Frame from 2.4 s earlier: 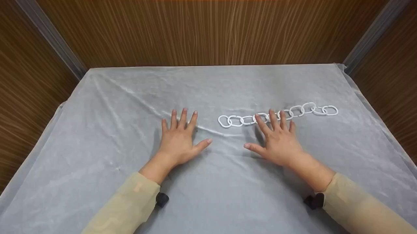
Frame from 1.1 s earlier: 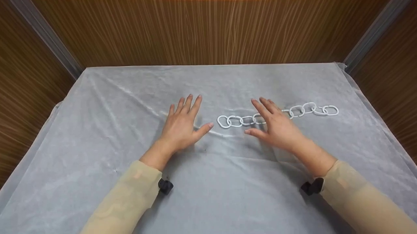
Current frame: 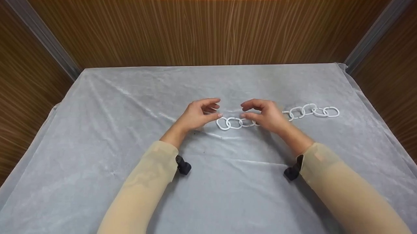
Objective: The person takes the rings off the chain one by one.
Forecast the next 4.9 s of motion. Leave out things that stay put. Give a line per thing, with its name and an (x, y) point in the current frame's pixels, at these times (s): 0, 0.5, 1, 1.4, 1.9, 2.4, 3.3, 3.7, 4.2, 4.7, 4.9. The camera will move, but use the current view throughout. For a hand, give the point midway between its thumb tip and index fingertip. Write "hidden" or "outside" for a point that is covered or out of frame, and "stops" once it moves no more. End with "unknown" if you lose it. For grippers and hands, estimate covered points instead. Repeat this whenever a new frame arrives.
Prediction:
white plastic ring: (223, 124) (223, 124) (224, 123) (224, 124) (224, 124) (224, 124) (223, 122) (219, 126) (220, 131) (224, 132) (224, 133)
white plastic ring: (234, 123) (234, 123) (235, 123) (235, 122) (235, 123) (235, 122) (235, 120) (233, 125) (231, 128) (233, 131) (232, 131)
white plastic ring chain: (289, 115) (289, 115) (289, 115) (289, 115) (289, 115) (288, 116) (286, 115) (282, 117) stops
left hand: (224, 106) (226, 113) (227, 116) (227, 117) (227, 118) (226, 117) (225, 114) (223, 118) (223, 123) (226, 124) (226, 125)
right hand: (245, 110) (241, 114) (241, 116) (241, 117) (242, 118) (242, 117) (242, 115) (240, 119) (239, 123) stops

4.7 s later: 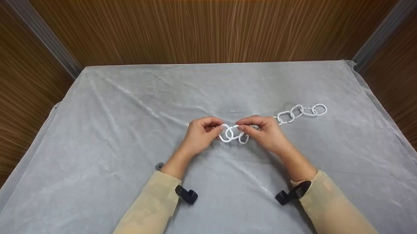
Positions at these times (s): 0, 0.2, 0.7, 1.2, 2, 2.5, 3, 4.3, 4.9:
white plastic ring: (225, 133) (226, 133) (227, 138) (227, 138) (226, 138) (226, 138) (225, 139) (210, 118) (179, 106)
left hand: (228, 125) (228, 125) (229, 129) (230, 130) (229, 130) (228, 130) (227, 130) (210, 111) (179, 98)
right hand: (242, 125) (241, 125) (239, 129) (238, 131) (238, 132) (237, 132) (237, 133) (240, 128) (240, 128)

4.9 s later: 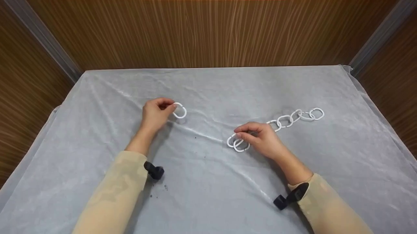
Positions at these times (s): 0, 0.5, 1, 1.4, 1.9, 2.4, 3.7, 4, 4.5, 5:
white plastic ring: (235, 140) (234, 141) (234, 141) (235, 141) (235, 141) (235, 140) (236, 134) (236, 133) stops
left hand: (179, 102) (174, 105) (174, 106) (174, 106) (174, 107) (174, 107) (210, 109) (222, 117) (228, 126) (230, 128)
right hand: (239, 132) (239, 133) (239, 133) (239, 133) (240, 133) (240, 133) (243, 126) stops

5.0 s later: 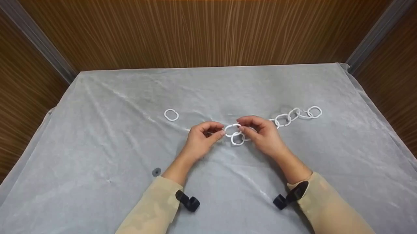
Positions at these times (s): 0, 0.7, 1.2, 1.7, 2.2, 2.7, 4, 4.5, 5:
white plastic ring: (233, 130) (231, 131) (231, 131) (231, 132) (230, 132) (229, 130) (227, 127) stops

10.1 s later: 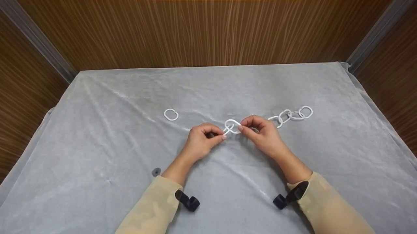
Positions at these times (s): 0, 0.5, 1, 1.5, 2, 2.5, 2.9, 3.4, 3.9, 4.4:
white plastic ring: (227, 130) (227, 130) (228, 130) (228, 130) (227, 130) (227, 130) (226, 128) (224, 127) (220, 120) (201, 107)
left hand: (228, 135) (229, 134) (229, 135) (229, 135) (229, 135) (229, 134) (228, 132) (225, 128) (218, 121) (198, 107)

